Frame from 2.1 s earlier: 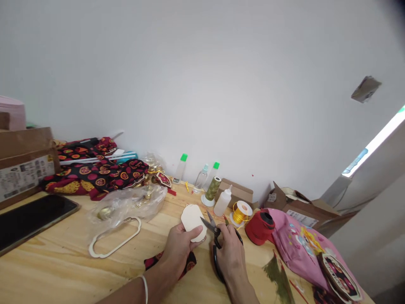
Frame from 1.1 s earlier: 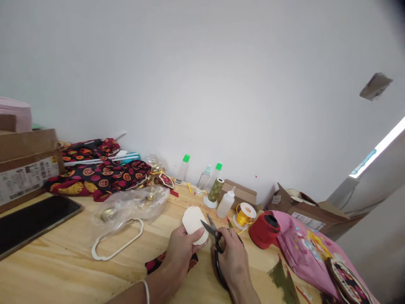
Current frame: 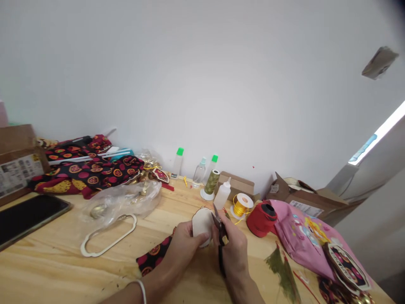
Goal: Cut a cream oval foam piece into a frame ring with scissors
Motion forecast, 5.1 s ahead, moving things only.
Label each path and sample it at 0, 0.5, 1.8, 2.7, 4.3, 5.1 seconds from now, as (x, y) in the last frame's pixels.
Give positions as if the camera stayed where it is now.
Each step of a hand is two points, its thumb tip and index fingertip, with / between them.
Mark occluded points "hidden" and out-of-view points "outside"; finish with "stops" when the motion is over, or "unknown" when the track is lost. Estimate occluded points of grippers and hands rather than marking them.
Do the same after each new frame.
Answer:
cream oval foam piece: (203, 226) (199, 217) (207, 233) (199, 224) (201, 233) (208, 216)
black scissors: (221, 236) (243, 235) (237, 231) (221, 232) (243, 232) (237, 234)
left hand: (211, 234)/(213, 231) (209, 222)/(203, 208) (217, 237)/(219, 226) (210, 227)/(207, 229) (211, 235)/(209, 238) (213, 225)/(216, 215)
right hand: (218, 228)/(215, 212) (233, 221)/(235, 214) (224, 222)/(228, 214) (221, 235)/(217, 224) (232, 221)/(233, 212) (224, 221)/(226, 214)

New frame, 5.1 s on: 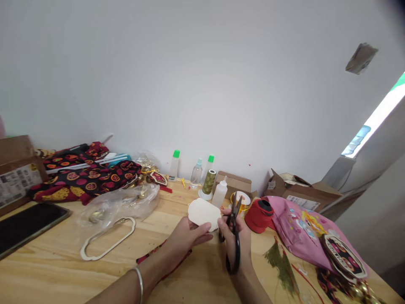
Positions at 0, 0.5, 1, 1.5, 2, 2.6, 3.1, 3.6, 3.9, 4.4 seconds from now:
cream oval foam piece: (204, 215) (190, 204) (187, 205) (187, 207) (185, 206) (184, 205) (183, 205) (193, 209) (201, 213) (200, 227)
black scissors: (234, 230) (222, 226) (219, 230) (219, 231) (216, 234) (215, 233) (215, 232) (221, 232) (230, 230) (230, 229)
left hand: (209, 223)/(212, 213) (198, 211)/(197, 202) (197, 214)/(195, 207) (195, 214)/(193, 208) (194, 213)/(192, 206) (192, 211)/(192, 206) (192, 210)/(191, 203) (199, 215)/(202, 208) (208, 223)/(211, 211) (201, 217)/(203, 214)
right hand: (220, 218)/(222, 212) (222, 228)/(218, 216) (221, 231)/(217, 221) (221, 232)/(217, 224) (218, 236)/(213, 228) (216, 237)/(213, 229) (217, 236)/(213, 227) (212, 222)/(212, 216) (218, 218)/(218, 219) (218, 218)/(218, 217)

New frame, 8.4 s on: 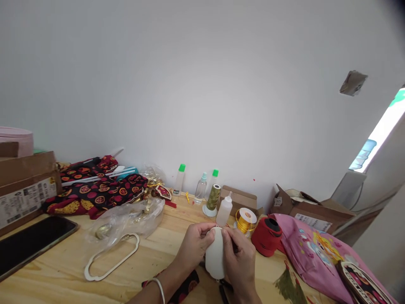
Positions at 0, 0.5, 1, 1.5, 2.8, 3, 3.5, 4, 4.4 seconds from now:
left hand: (219, 229)/(224, 226) (220, 230)/(225, 228) (220, 229)/(225, 231) (221, 230)/(226, 232) (222, 230)/(224, 238) (221, 229)/(224, 239) (221, 230)/(222, 242) (219, 230)/(222, 243) (217, 230)/(215, 244)

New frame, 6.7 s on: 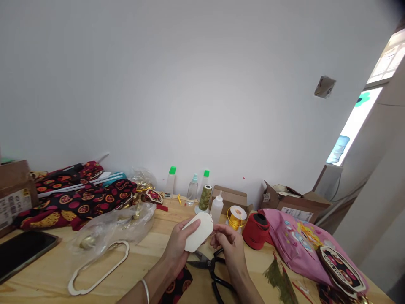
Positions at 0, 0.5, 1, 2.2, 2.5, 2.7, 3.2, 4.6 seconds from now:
cream oval foam piece: (197, 232) (203, 234) (204, 235) (213, 229) (213, 228) (214, 229) stops
left hand: (201, 221)/(207, 217) (208, 240)/(211, 219) (210, 245)/(215, 224) (216, 244)/(215, 243) (212, 243)/(215, 238) (214, 245)/(217, 240) (215, 249)/(222, 242) (215, 252)/(222, 245)
right hand: (216, 231)/(212, 229) (216, 227)/(215, 229) (215, 227)/(215, 231) (227, 222)/(225, 226) (227, 222)/(225, 226) (220, 225)/(217, 230) (220, 227)/(218, 230) (219, 228)/(217, 234)

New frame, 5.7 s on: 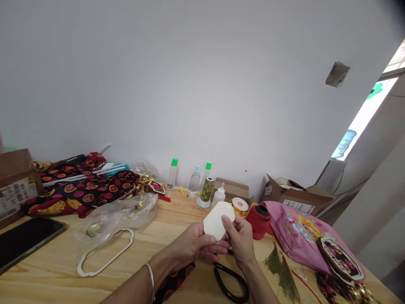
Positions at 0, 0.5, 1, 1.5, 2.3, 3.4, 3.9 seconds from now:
cream oval foam piece: (219, 221) (223, 218) (225, 216) stops
left hand: (218, 240)/(225, 238) (217, 230)/(221, 235) (219, 227)/(225, 238) (221, 229)/(225, 238) (222, 229)/(227, 235) (219, 226)/(224, 237) (219, 227)/(225, 237)
right hand: (223, 217)/(221, 221) (226, 218)/(224, 219) (228, 217)/(226, 219) (231, 215)/(227, 217) (231, 213)/(227, 216) stops

